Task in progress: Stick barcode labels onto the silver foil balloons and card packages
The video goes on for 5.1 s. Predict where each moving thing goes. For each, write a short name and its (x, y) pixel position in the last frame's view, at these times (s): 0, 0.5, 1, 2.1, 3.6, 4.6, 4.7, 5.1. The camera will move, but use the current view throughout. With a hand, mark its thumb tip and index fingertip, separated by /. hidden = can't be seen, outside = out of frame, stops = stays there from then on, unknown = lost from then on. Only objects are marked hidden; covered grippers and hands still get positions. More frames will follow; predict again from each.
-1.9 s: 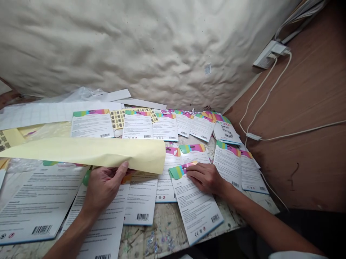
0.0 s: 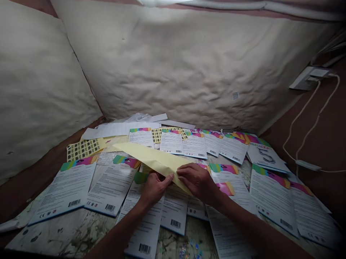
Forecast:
yellow glossy sticker backing sheet: (154, 161) (148, 164) (145, 168) (132, 162) (144, 161) (132, 162) (135, 159) (132, 162)
left hand: (175, 174)/(176, 172) (176, 177)/(177, 171) (177, 183)/(178, 178) (165, 166)/(164, 171) (160, 163)/(159, 156) (169, 172)/(166, 168) (167, 170)/(164, 166) (159, 167)/(157, 166)
right hand: (181, 177)/(176, 175) (179, 181)/(177, 177) (182, 180)/(179, 180) (200, 175)/(196, 173) (177, 165)/(178, 163) (177, 170)/(173, 171) (180, 163)/(177, 164) (225, 130)/(223, 132)

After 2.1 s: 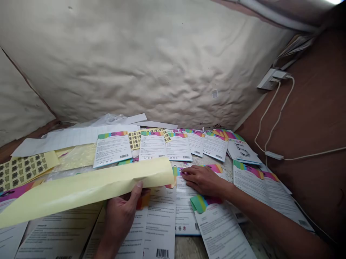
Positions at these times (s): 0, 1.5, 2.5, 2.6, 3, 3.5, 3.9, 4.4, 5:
yellow glossy sticker backing sheet: (95, 187) (113, 181) (93, 188) (97, 183) (95, 184) (105, 181) stops
left hand: (144, 183)/(144, 187) (137, 181)/(135, 170) (149, 190)/(146, 183) (147, 188)/(143, 182) (136, 184)/(134, 182) (137, 184)/(136, 183) (138, 184)/(136, 182) (136, 187)/(136, 183) (142, 181)/(141, 180)
right hand: (187, 182)/(182, 180) (159, 179)/(160, 175) (159, 187)/(155, 189) (162, 177)/(159, 179) (208, 129)/(206, 131) (198, 133)/(197, 133) (196, 135)/(195, 136) (196, 138)/(193, 136) (182, 145)/(173, 154)

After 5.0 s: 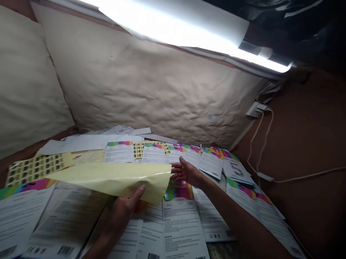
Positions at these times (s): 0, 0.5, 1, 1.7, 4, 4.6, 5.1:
yellow glossy sticker backing sheet: (116, 179) (128, 175) (120, 181) (127, 177) (130, 174) (131, 176) (128, 171)
left hand: (144, 184)/(143, 185) (135, 180)/(132, 172) (136, 181)/(135, 179) (149, 188)/(144, 194) (149, 192)/(145, 204) (150, 193)/(145, 208) (152, 192)/(145, 206)
right hand: (180, 158)/(172, 166) (159, 178)/(168, 159) (162, 177)/(162, 164) (155, 189)/(152, 188) (214, 155)/(214, 156) (214, 158)/(212, 157) (214, 158)/(216, 159)

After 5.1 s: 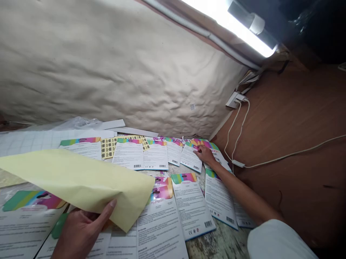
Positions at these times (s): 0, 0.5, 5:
yellow glossy sticker backing sheet: (81, 181) (103, 186) hidden
left hand: (119, 203)/(109, 223) (112, 204)/(116, 191) unknown
right hand: (195, 150)/(196, 151) (156, 175)/(151, 164) (216, 181)/(214, 181)

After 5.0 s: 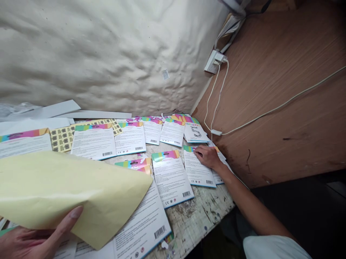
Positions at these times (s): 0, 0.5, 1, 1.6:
yellow glossy sticker backing sheet: hidden (73, 187) (81, 201) (65, 215)
right hand: (196, 152)/(194, 152) (194, 159)/(194, 156) (130, 172)/(130, 152) (99, 184)/(86, 177)

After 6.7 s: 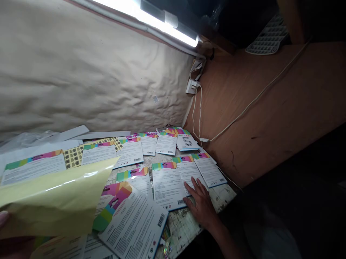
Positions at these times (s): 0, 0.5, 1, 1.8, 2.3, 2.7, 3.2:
yellow glossy sticker backing sheet: hidden hidden (24, 197) (57, 194) (17, 210) (27, 208) (39, 199)
white card package with colorful header: (190, 176) (189, 177) (186, 177) (156, 191) stops
right hand: (185, 198)/(186, 183) (186, 203)/(183, 190) (186, 202)/(183, 191) (105, 177)/(131, 154) (79, 188)/(109, 160) (74, 192)/(100, 162) (93, 180)/(109, 153)

